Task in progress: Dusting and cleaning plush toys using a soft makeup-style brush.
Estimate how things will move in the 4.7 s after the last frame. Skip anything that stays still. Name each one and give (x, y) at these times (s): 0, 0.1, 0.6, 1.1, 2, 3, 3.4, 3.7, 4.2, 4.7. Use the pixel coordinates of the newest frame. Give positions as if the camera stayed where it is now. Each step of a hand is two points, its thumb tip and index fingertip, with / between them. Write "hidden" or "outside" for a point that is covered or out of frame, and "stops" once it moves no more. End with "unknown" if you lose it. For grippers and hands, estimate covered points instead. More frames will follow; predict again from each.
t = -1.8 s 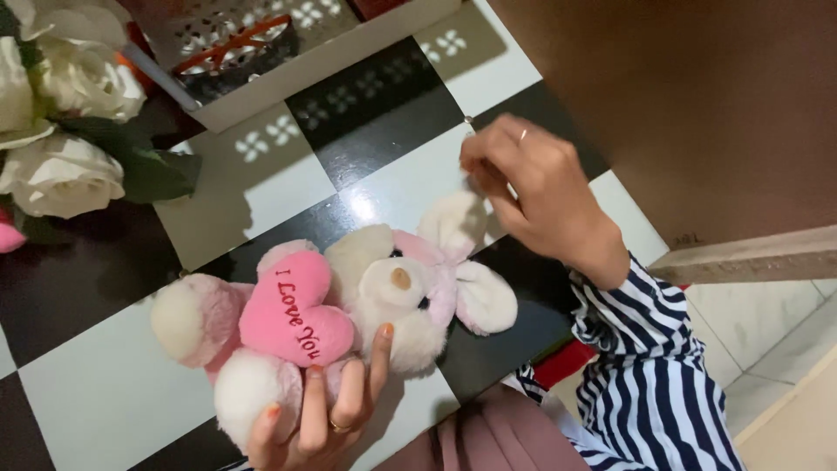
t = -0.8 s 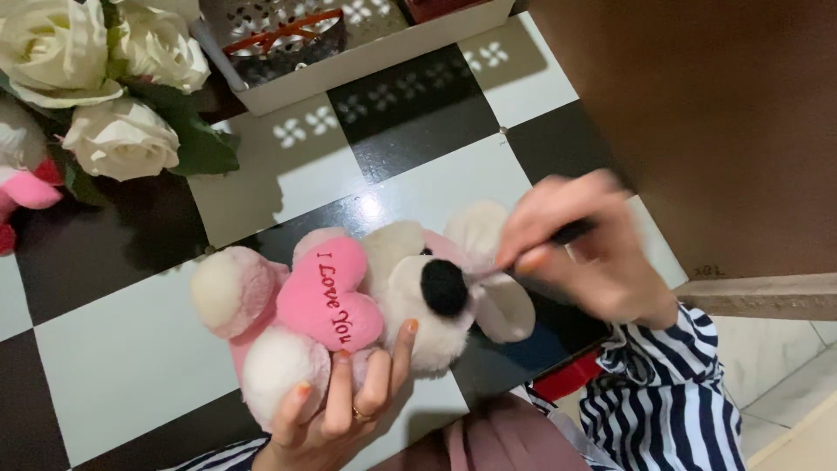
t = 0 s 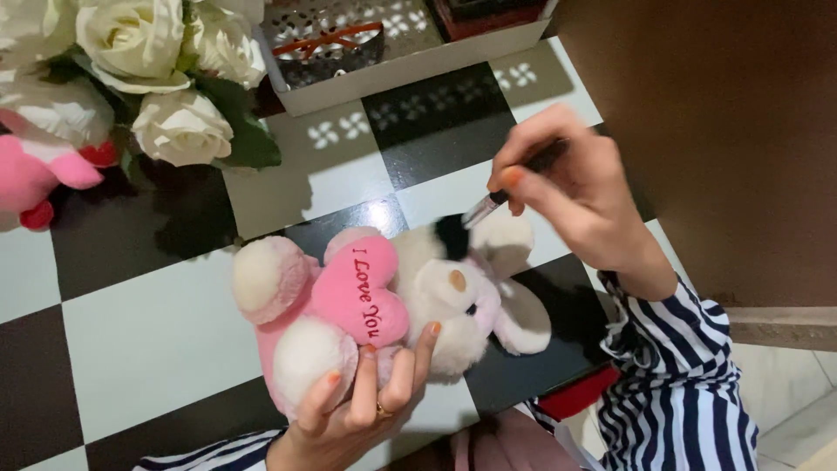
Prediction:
pink and white plush bunny with heart: (386, 298) (385, 298) (379, 297) (373, 301) (389, 343) (381, 329) (380, 327) (382, 328) (378, 325) (369, 292)
black makeup brush: (497, 199) (476, 222) (457, 197) (436, 281) (437, 248) (468, 235) (466, 272) (463, 237) (474, 274) (505, 209)
left hand: (402, 364)/(426, 327) (397, 363)/(426, 323) (393, 355)/(406, 319) (384, 351)/(374, 349) (393, 392)/(384, 393) (392, 387)/(386, 388) (386, 383)/(388, 389) (388, 389)/(385, 393) (395, 379)/(388, 385) (361, 353)/(367, 345)
right hand: (513, 176)/(512, 158) (492, 200)/(491, 179) (451, 201)/(449, 179) (451, 282)/(443, 266) (448, 251)/(438, 229) (500, 221)/(499, 201) (487, 264)/(489, 254) (479, 249)/(467, 239) (487, 286)/(486, 268) (517, 183)/(526, 173)

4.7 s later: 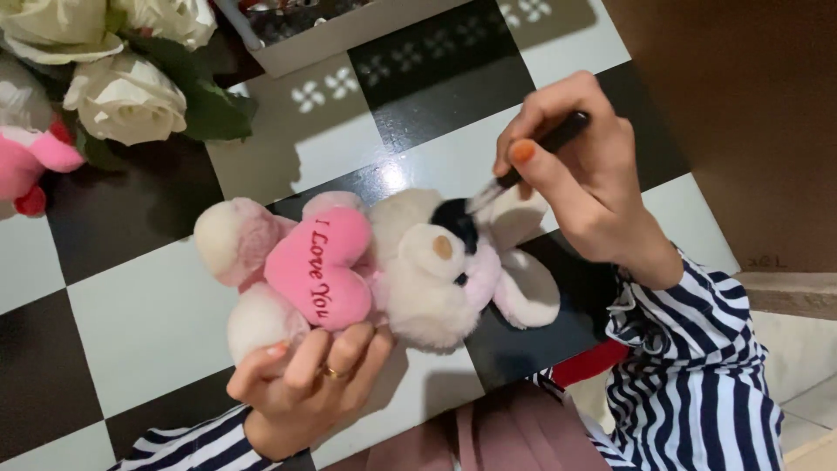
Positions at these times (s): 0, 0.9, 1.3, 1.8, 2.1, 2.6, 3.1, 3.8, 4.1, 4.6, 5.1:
pink and white plush bunny with heart: (366, 275) (364, 285) (364, 277) (358, 258) (352, 256) (352, 256) (350, 255) (348, 255) (347, 255) (342, 260) (342, 260)
black makeup brush: (507, 181) (496, 238) (531, 250) (543, 223) (544, 228) (519, 249) (516, 263) (533, 196) (517, 192) (528, 216) (514, 229)
left hand: (360, 338)/(365, 331) (359, 344)/(371, 336) (385, 335)/(388, 296) (372, 306)/(390, 270) (378, 303)/(389, 271) (374, 297)/(391, 269) (377, 297)/(391, 270) (375, 294)/(390, 267) (379, 289)/(388, 264) (377, 281)/(380, 271) (374, 287)/(383, 269)
right hand: (520, 148)/(532, 135) (500, 204)/(466, 163) (561, 275)/(546, 167) (617, 229)/(563, 201) (579, 249)/(561, 212) (555, 273)/(534, 234) (544, 263)/(523, 248) (565, 191)/(534, 182) (565, 199)/(529, 177) (577, 210)/(531, 197) (498, 207)/(495, 205)

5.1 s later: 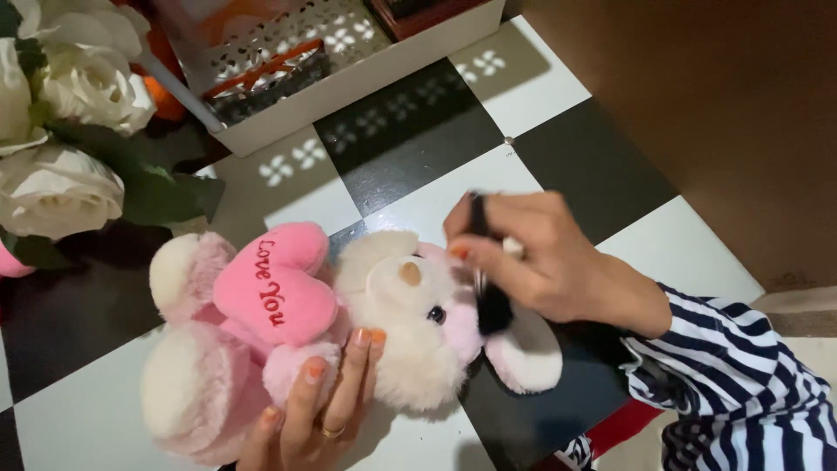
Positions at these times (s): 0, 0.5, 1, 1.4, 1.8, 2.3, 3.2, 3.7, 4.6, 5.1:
pink and white plush bunny with heart: (327, 324) (333, 326) (339, 318) (347, 313) (333, 319) (330, 316) (323, 380) (362, 367) hidden hidden
black makeup brush: (484, 268) (503, 269) (476, 235) (494, 239) (482, 282) (475, 260) (499, 376) (425, 342) hidden hidden
left hand: (364, 349)/(368, 329) (362, 354)/(373, 333) (365, 359)/(370, 333) (369, 362)/(368, 332) (361, 355)/(362, 330) (362, 358)/(357, 331) (343, 382)/(278, 372) (319, 397)/(249, 307) unknown
right hand: (462, 247)/(464, 248) (514, 236)/(497, 268) (497, 227)/(478, 237) (479, 215)/(492, 237) (462, 261)/(481, 284) (463, 262)/(464, 262) (425, 435)/(466, 366) (384, 375)/(346, 275) unknown

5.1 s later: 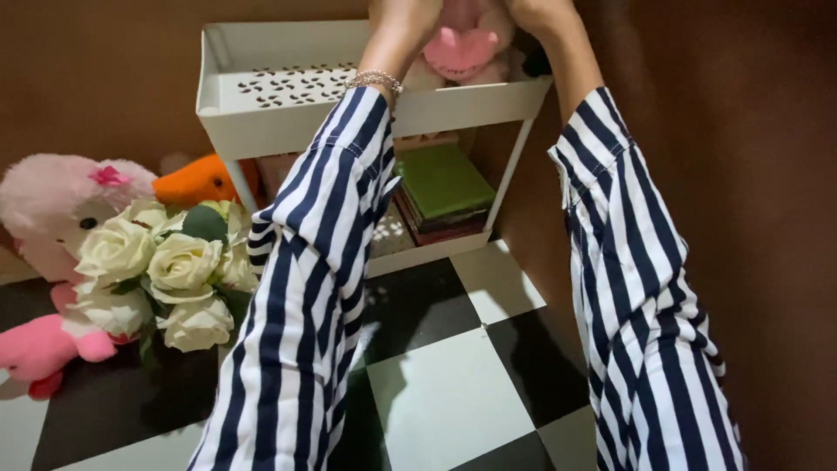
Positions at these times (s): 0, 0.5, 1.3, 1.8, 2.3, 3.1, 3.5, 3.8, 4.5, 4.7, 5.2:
pink and white plush bunny with heart: hidden (477, 27) (426, 41) (426, 41) (426, 41) hidden hidden hidden hidden hidden hidden
black makeup brush: hidden hidden (57, 466) (49, 273) (46, 250) outside outside outside outside (354, 398) (330, 454)
pink plush poodle with bow: (68, 229) (68, 229) (68, 229) (59, 234) (42, 195) outside outside outside (300, 392) (317, 393) (310, 405)

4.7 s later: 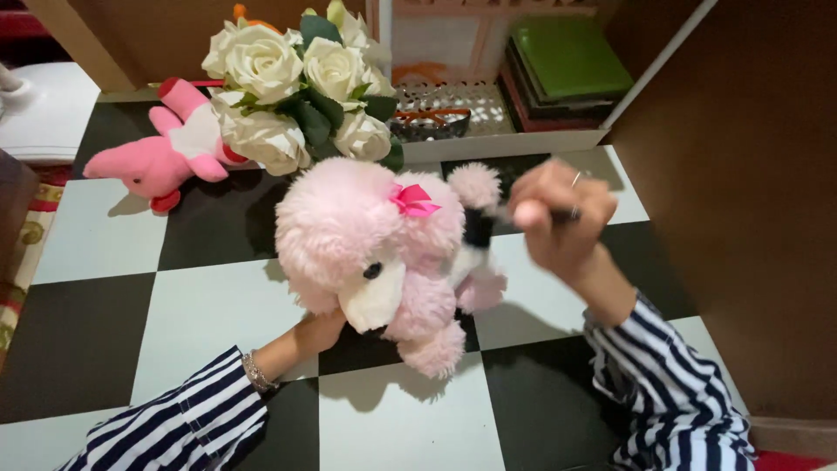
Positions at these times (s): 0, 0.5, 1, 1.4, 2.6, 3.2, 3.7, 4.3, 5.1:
black makeup brush: (521, 220) (502, 259) (487, 301) (537, 226) (459, 336) (533, 279) (537, 321) (550, 311) (511, 312)
pink plush poodle with bow: (390, 259) (388, 265) (381, 269) (384, 259) (376, 253) (370, 245) (376, 253) stops
left hand: (340, 318)/(359, 306) (350, 317)/(366, 298) (353, 310)/(367, 286) (349, 300)/(374, 295) (349, 299)/(371, 292) (350, 294)/(369, 295) (350, 298)/(368, 311) (356, 290)/(375, 276) (352, 296)/(371, 277)
right hand: (522, 224)/(533, 205) (484, 258)/(501, 239) (475, 308)/(491, 289) (492, 258)/(508, 223) (486, 360)/(487, 353) (527, 293)/(535, 303) (523, 331)/(529, 328) (536, 327)/(542, 321) (520, 325)/(516, 316)

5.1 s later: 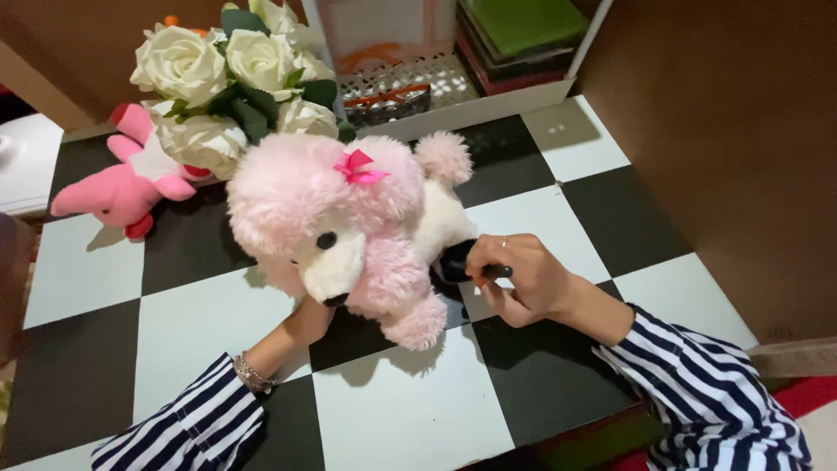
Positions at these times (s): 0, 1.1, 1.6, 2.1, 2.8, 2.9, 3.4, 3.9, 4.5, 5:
black makeup brush: (479, 267) (485, 267) (506, 263) (522, 253) (478, 274) (467, 286) (461, 285) (460, 288) (480, 265) (482, 252)
pink plush poodle with bow: (353, 235) (340, 241) (338, 250) (342, 259) (348, 250) (356, 256) (367, 245) (371, 246) (374, 242) (384, 247)
left hand: (336, 281)/(354, 260) (333, 299)/(343, 277) (330, 309)/(342, 290) (334, 315)/(344, 290) (336, 308)/(347, 284) (342, 305)/(352, 281) (349, 298)/(357, 284) (350, 302)/(359, 282) (351, 289)/(358, 276) (361, 289)/(377, 281)
right hand: (491, 279)/(483, 270) (495, 279)/(489, 271) (508, 269)/(504, 261) (518, 256)/(510, 250) (484, 284)/(484, 276) (467, 293)/(465, 287) (458, 297)/(456, 290) (459, 296)/(460, 288) (478, 281)/(475, 275) (480, 264)/(479, 258)

